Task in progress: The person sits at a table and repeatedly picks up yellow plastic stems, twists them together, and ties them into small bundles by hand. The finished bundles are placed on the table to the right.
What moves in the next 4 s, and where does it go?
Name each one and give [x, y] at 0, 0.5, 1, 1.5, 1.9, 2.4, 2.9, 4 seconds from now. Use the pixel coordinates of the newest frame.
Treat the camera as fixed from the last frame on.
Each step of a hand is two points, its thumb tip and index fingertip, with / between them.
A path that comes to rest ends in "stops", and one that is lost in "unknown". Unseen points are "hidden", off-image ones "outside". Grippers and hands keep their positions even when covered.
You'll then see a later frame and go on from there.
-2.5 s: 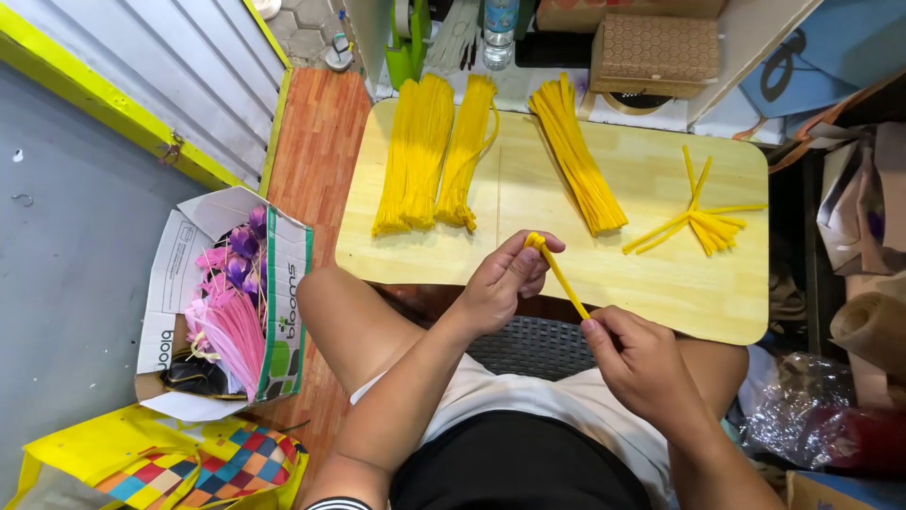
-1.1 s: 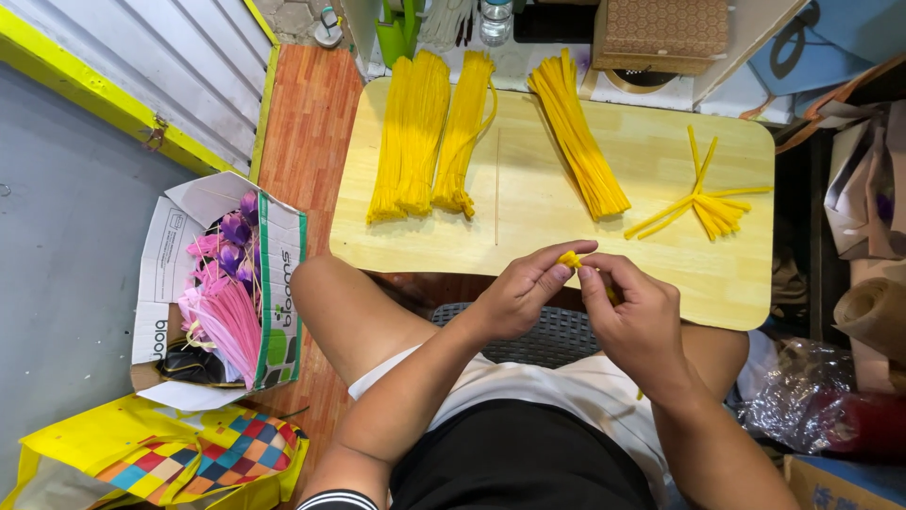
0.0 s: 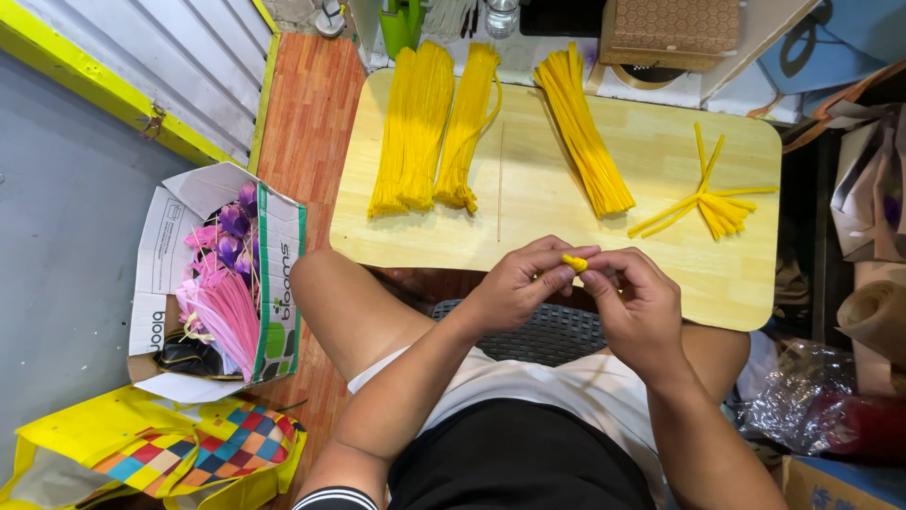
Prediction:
yellow pipe cleaner bundle: [575, 264] [552, 253] [551, 283] [549, 284] [560, 287] [574, 268] [583, 276] hidden
left hand: [570, 270]/[594, 250] [533, 242]/[555, 234] [516, 237]/[523, 241] [563, 288]/[570, 295] [563, 291]/[567, 293] [558, 289]/[563, 285] [565, 287]/[568, 305] [542, 289]/[535, 294]
right hand: [585, 265]/[586, 261] [577, 288]/[587, 269] [714, 284]/[702, 283] [545, 272]/[541, 254] [583, 248]/[574, 240] [650, 214]/[636, 206] [683, 216]/[666, 215] [554, 284]/[559, 277]

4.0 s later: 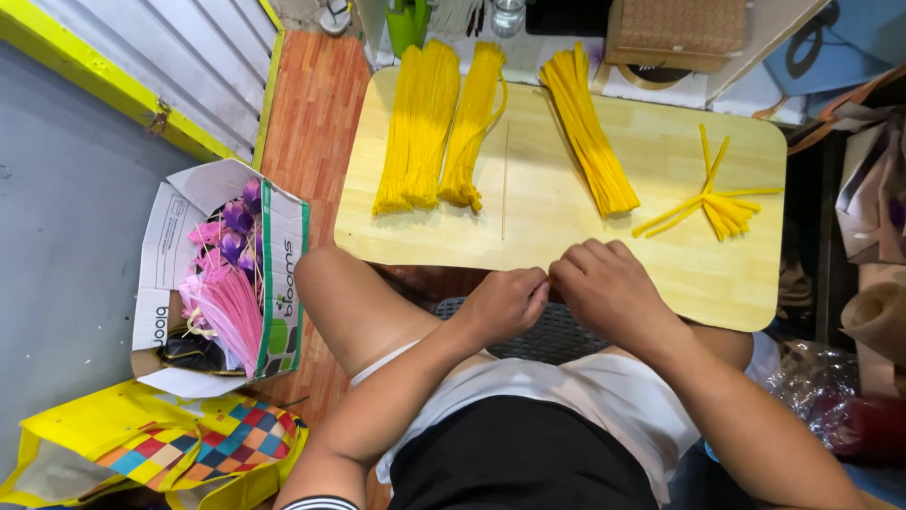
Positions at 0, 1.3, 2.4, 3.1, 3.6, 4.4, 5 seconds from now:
yellow pipe cleaner bundle: hidden [567, 299] [567, 288] [557, 304] [549, 274] [726, 202] [719, 202]
left hand: [546, 287]/[539, 292] [553, 309]/[549, 305] [539, 295]/[550, 285] [548, 254]/[569, 305] [561, 263]/[560, 264] [504, 238]/[515, 235] [508, 256]/[512, 253]
right hand: [558, 283]/[563, 275] [615, 284]/[619, 272] [567, 290]/[565, 286] [571, 301]/[576, 301] [573, 267]/[575, 244] [738, 231]/[737, 224] [628, 177]/[633, 172]

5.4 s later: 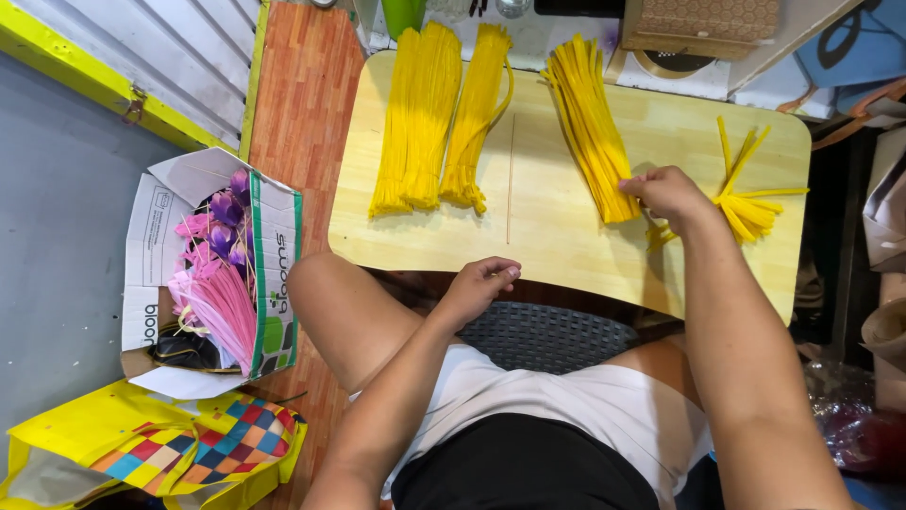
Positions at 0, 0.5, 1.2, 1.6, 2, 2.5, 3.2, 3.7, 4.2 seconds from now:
small bunch of yellow pipe cleaners: [606, 130] [634, 139] [541, 283] [550, 299] [567, 293] [557, 278] [539, 259] [537, 261] [546, 283]
left hand: [515, 273]/[519, 268] [516, 274]/[518, 269] [513, 179]/[526, 186] [554, 220]/[569, 236] [560, 248]/[596, 256] [552, 238]/[561, 246] [545, 226]/[546, 238] [542, 231]/[540, 234] [555, 232]/[557, 241]
right hand: [622, 185]/[631, 197] [650, 185]/[660, 168] [579, 350]/[563, 343] [565, 318]/[560, 310] [567, 273]/[557, 271] [552, 294]/[558, 275] [541, 310]/[546, 285] [538, 314]/[538, 303] [567, 310]/[549, 300]

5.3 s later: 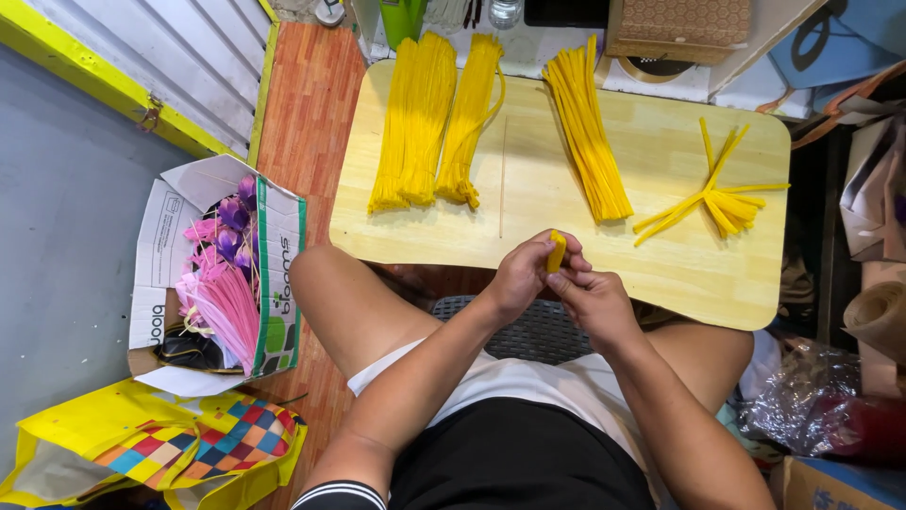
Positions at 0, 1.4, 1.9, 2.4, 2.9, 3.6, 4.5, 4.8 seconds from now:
small bunch of yellow pipe cleaners: [555, 254] [543, 248] [524, 274] [520, 251] [515, 237] [521, 230] [509, 223] [519, 226]
single yellow pipe cleaner: hidden hidden hidden hidden [602, 136] [605, 142] [633, 152] [636, 176]
left hand: [553, 241]/[576, 247] [556, 220]/[580, 219] [536, 248]/[547, 230] [517, 253]/[521, 266] [511, 239]/[526, 250] [518, 233]/[536, 236] [511, 224]/[524, 223] [521, 223]/[536, 223]
right hand: [550, 274]/[543, 280] [540, 270]/[538, 267] [534, 296]/[536, 283] [601, 204]/[605, 196] [622, 182]/[623, 196] [625, 202]/[626, 200] [641, 153]/[642, 150] [659, 168]/[651, 167]

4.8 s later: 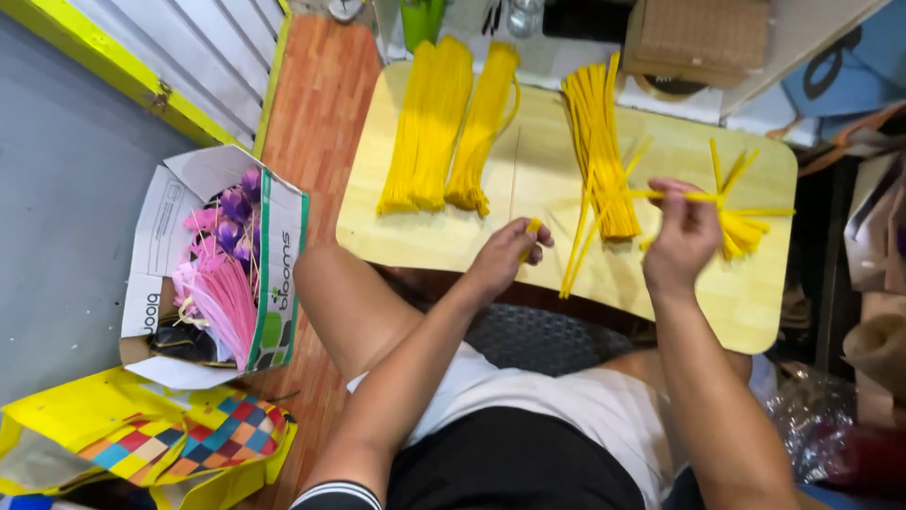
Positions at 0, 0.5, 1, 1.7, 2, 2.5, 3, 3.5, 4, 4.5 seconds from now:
small bunch of yellow pipe cleaners: [529, 237] [548, 241] [559, 248] [568, 261] [575, 265] [576, 270] [577, 267] [571, 269] stops
single yellow pipe cleaner: [651, 194] [591, 269] [601, 279] [604, 284] [607, 289] [600, 292] [598, 287] [589, 280] [586, 282] [596, 287]
left hand: [532, 234]/[547, 234] [548, 238]/[570, 228] [556, 243]/[582, 238] [564, 256]/[588, 253] [572, 263]/[594, 247] [577, 271]/[597, 256] [578, 268]/[587, 253] [565, 268]/[568, 255] [582, 284]/[584, 268] [575, 278]/[582, 266]
right hand: [675, 188]/[667, 187] [585, 265]/[586, 262] [593, 267]/[591, 264] [594, 267]/[589, 269] [591, 267]/[587, 275] [592, 271]/[586, 270] [588, 268]/[590, 266] [580, 282]/[581, 262] [587, 277]/[583, 275] [587, 288]/[596, 270]

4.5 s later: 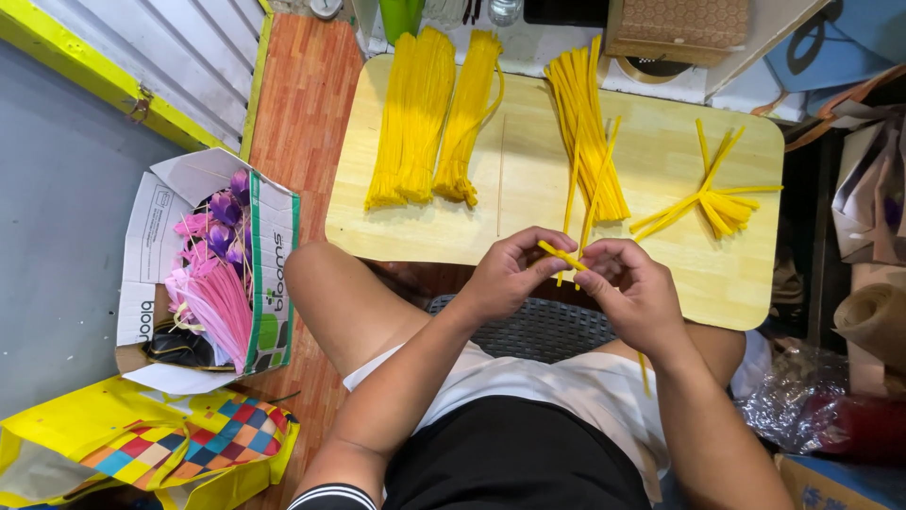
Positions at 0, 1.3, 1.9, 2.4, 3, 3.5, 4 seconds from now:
small bunch of yellow pipe cleaners: [561, 261] [540, 257] [564, 274] [558, 289] [566, 288] [556, 276] [546, 265]
single yellow pipe cleaner: [586, 271] [563, 296] [597, 249] [600, 263] [597, 267] [579, 276] [557, 276]
left hand: [565, 262]/[572, 250] [560, 277]/[569, 281] [570, 279]/[576, 277] [579, 283]/[582, 294] [563, 287]/[571, 299] [544, 275]/[545, 281] [534, 263]/[539, 252]
right hand: [578, 272]/[587, 254] [540, 258]/[542, 239] [635, 213]/[622, 207] [688, 200]/[675, 195] [681, 203]/[671, 199] [563, 277]/[558, 272] [560, 257]/[537, 274]

